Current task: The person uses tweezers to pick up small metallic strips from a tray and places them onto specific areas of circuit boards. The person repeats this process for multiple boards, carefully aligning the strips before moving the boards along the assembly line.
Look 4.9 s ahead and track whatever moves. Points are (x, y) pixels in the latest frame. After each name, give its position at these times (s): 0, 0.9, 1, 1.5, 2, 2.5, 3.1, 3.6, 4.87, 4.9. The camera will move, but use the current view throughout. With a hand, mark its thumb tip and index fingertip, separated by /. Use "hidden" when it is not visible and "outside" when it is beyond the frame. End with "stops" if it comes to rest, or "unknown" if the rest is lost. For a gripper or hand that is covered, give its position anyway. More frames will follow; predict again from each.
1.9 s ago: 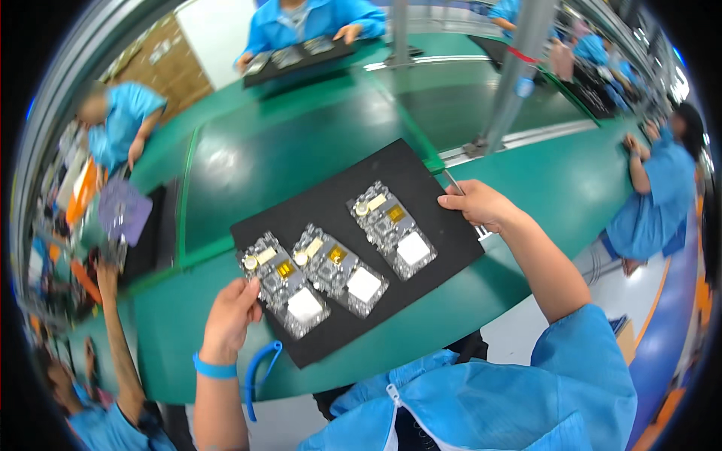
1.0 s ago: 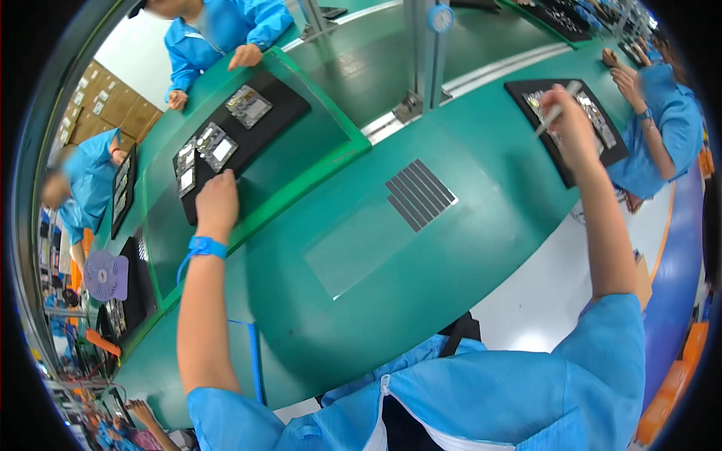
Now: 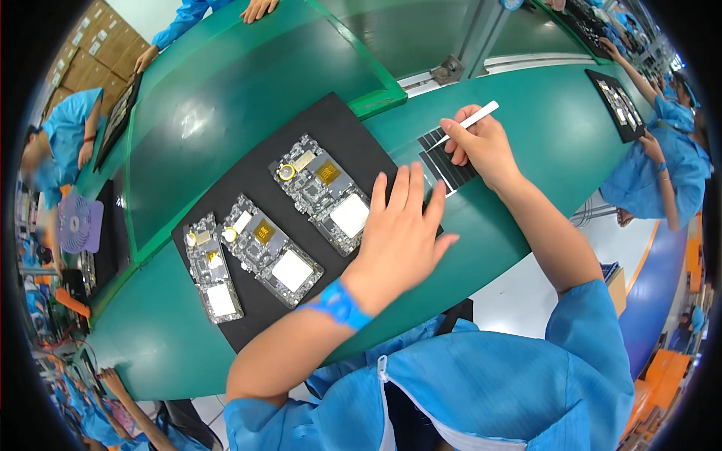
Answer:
metal tweezers: (465, 124) (469, 126) (469, 125) (412, 140) (389, 165) (387, 171) (387, 175) (387, 180) (461, 133) (467, 132)
small dark adhesive strip: hidden hidden hidden (369, 171) (348, 205) (346, 206) (342, 204) stops
left hand: (448, 239)/(440, 187) (457, 223)/(441, 178) (456, 223)/(442, 178) (429, 264)/(393, 215) (398, 271)/(363, 227) (397, 270)/(363, 227) (393, 272)/(366, 228) (394, 274)/(365, 226) (417, 276)/(394, 224) (427, 276)/(408, 222)
right hand: (444, 120)/(454, 127) (452, 120)/(460, 123) (452, 120)/(460, 124) (397, 128)/(405, 133) (365, 166)/(384, 157) (362, 169)/(385, 161) (361, 178)/(383, 166) (370, 175)/(389, 164) (444, 127)/(457, 129) (456, 120)/(468, 123)

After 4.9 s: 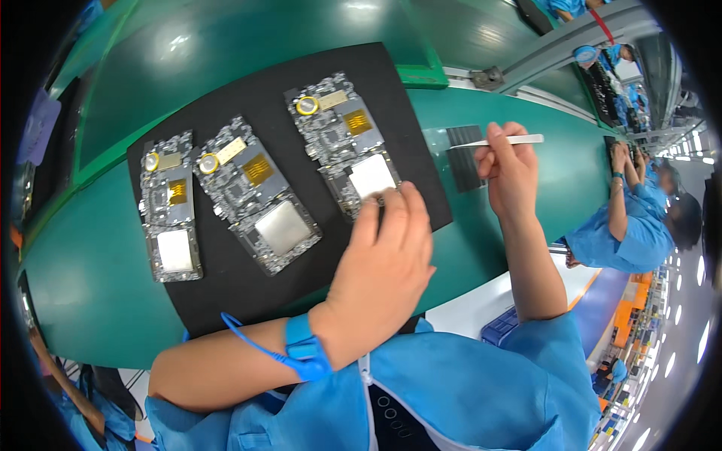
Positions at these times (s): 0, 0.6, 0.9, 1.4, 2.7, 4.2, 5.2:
metal tweezers: (496, 141) (496, 145) (498, 146) (384, 151) (321, 181) (346, 212) (498, 150)
small dark adhesive strip: hidden hidden hidden (314, 190) (262, 220) (257, 227) (257, 227)
left hand: (420, 271)/(419, 210) (459, 235)/(456, 184) (462, 232)/(458, 184) (351, 299)/(325, 236) (328, 291)/(291, 247) (321, 296)/(284, 248) (463, 238)/(463, 190)
right hand: (493, 127)/(498, 133) (486, 132)/(495, 138) (490, 132)/(498, 136) (371, 132)/(389, 133) (295, 176)/(324, 171) (322, 206)/(352, 190) (488, 137)/(496, 143)

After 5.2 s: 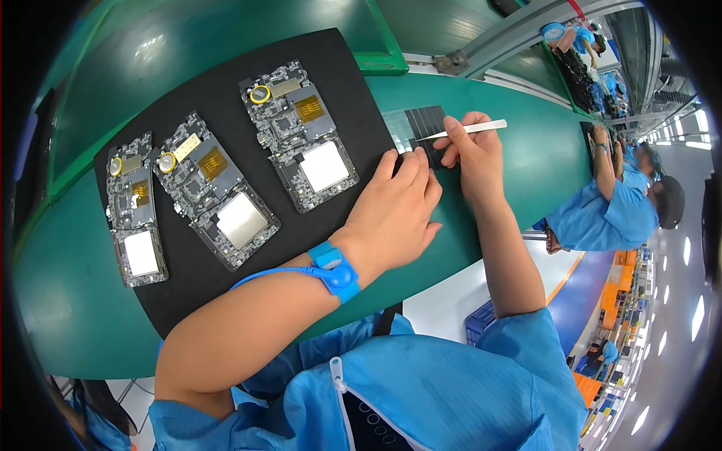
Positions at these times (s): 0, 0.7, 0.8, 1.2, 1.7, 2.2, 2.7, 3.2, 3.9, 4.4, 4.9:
black foam tray with three circuit boards: (246, 180) (246, 180) (246, 180) (246, 180) (246, 180) (246, 180) (246, 180) (246, 180) (246, 180) (249, 190) (507, 161)
metal tweezers: (463, 131) (373, 110) (293, 117) (205, 188) (206, 204) (204, 204) (208, 204) (201, 216) (269, 185) (403, 124) (553, 159)
circuit board with coin cell and metal shield: (135, 210) (135, 210) (151, 214) (163, 216) (159, 218) (159, 218) (159, 218) (159, 218) (159, 218) (157, 225) (472, 145)
small dark adhesive strip: (414, 142) (297, 144) (225, 166) (164, 239) (165, 246) (164, 247) (164, 248) (163, 249) (163, 249) hidden hidden
left hand: (431, 222)/(428, 173) (161, 282)/(120, 255) (210, 303)/(160, 270) (223, 289)/(191, 260) (223, 285)/(197, 258) (222, 284)/(194, 257) (222, 282)/(195, 255) (224, 286)/(197, 260) (203, 304)/(169, 265) (109, 247)/(121, 244) (465, 172)/(453, 146)
right hand: (451, 118)/(460, 124) (371, 81)/(377, 102) (279, 92)/(298, 109) (178, 187)/(205, 171) (185, 205)/(206, 190) (182, 207)/(203, 192) (182, 206)/(205, 193) (179, 227)/(199, 204) (250, 160)/(264, 143) (379, 126)/(381, 125) (544, 157)/(551, 155)

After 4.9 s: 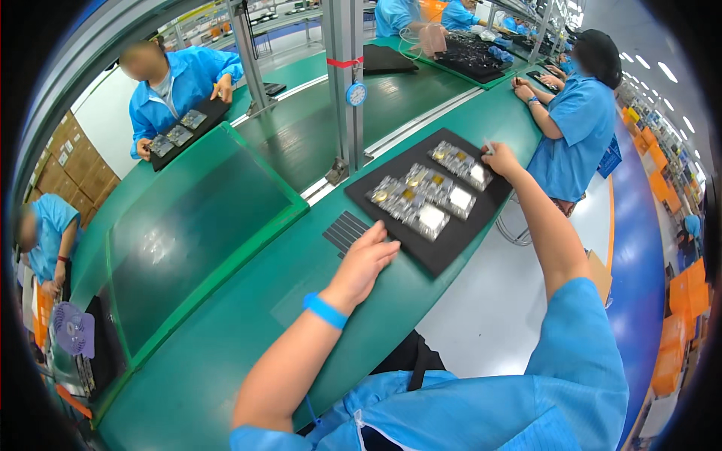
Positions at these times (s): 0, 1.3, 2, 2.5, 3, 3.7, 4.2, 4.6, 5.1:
black foam tray with three circuit boards: (434, 197) (412, 156) (412, 156) (412, 156) (412, 156) hidden hidden hidden hidden
black foam tray with three circuit boards: (186, 131) (186, 131) (211, 216) (259, 324) (264, 338) stops
metal tweezers: (490, 149) (362, 221) (367, 212) (375, 208) (272, 271) (277, 275) stops
circuit board with coin cell and metal shield: (406, 207) (403, 168) (403, 168) hidden hidden hidden hidden hidden hidden
small dark adhesive strip: hidden hidden (342, 238) (346, 233) (263, 312) (267, 317) stops
right hand: (482, 156)/(486, 148) (344, 223)/(354, 226) (357, 201)/(363, 207) (366, 197)/(371, 201) (254, 270)/(269, 259) (261, 275)/(275, 264) stops

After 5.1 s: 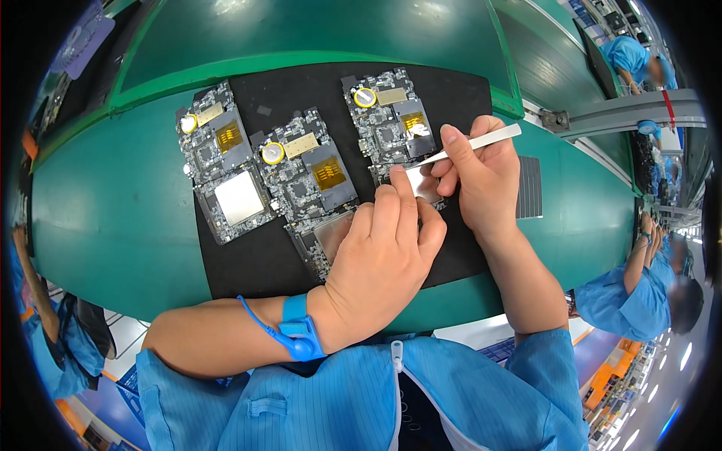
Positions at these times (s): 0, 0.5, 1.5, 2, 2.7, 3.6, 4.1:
metal tweezers: (466, 147) (470, 172) (554, 202) (552, 202) (564, 203) (405, 191) (403, 197)
small dark adhesive strip: hidden hidden hidden (510, 199) (524, 192) (332, 221) (330, 223)
left hand: (406, 234)/(417, 203) (399, 246)/(409, 203) (492, 271)/(509, 227) (490, 272)/(505, 227) (494, 274)/(509, 229) (353, 283)/(346, 251) (353, 282)/(348, 251)
right hand: (451, 130)/(470, 131) (445, 159)/(477, 156) (552, 188)/(558, 197) (551, 189)/(559, 194) (571, 190)/(573, 198) (383, 178)/(416, 171) (382, 186)/(414, 176)

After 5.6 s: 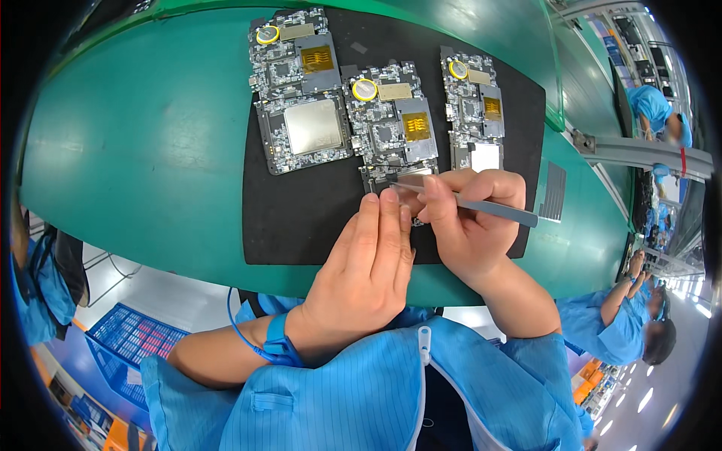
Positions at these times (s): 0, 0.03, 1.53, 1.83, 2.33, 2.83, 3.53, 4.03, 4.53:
metal tweezers: (468, 203) (468, 205) (581, 225) (555, 170) (370, 83) (367, 88) (372, 88) (350, 96) (471, 133)
small dark adhesive strip: hidden hidden (550, 208) (503, 162) (278, 115) (283, 114) (274, 117) (267, 119) (267, 119)
left hand: (399, 247)/(396, 213) (399, 247)/(396, 214) (510, 277)/(523, 243) (410, 272)/(434, 212) (314, 211)/(294, 154) (318, 205)/(295, 154) (320, 207)/(299, 154) (316, 215)/(291, 156) (297, 218)/(276, 151)
right hand: (422, 186)/(454, 201) (422, 186)/(453, 203) (586, 214)/(584, 223) (564, 151)/(560, 167) (331, 68)/(371, 73) (339, 71)/(374, 74) (341, 70)/(382, 73) (309, 86)/(354, 78) (470, 92)/(491, 86)

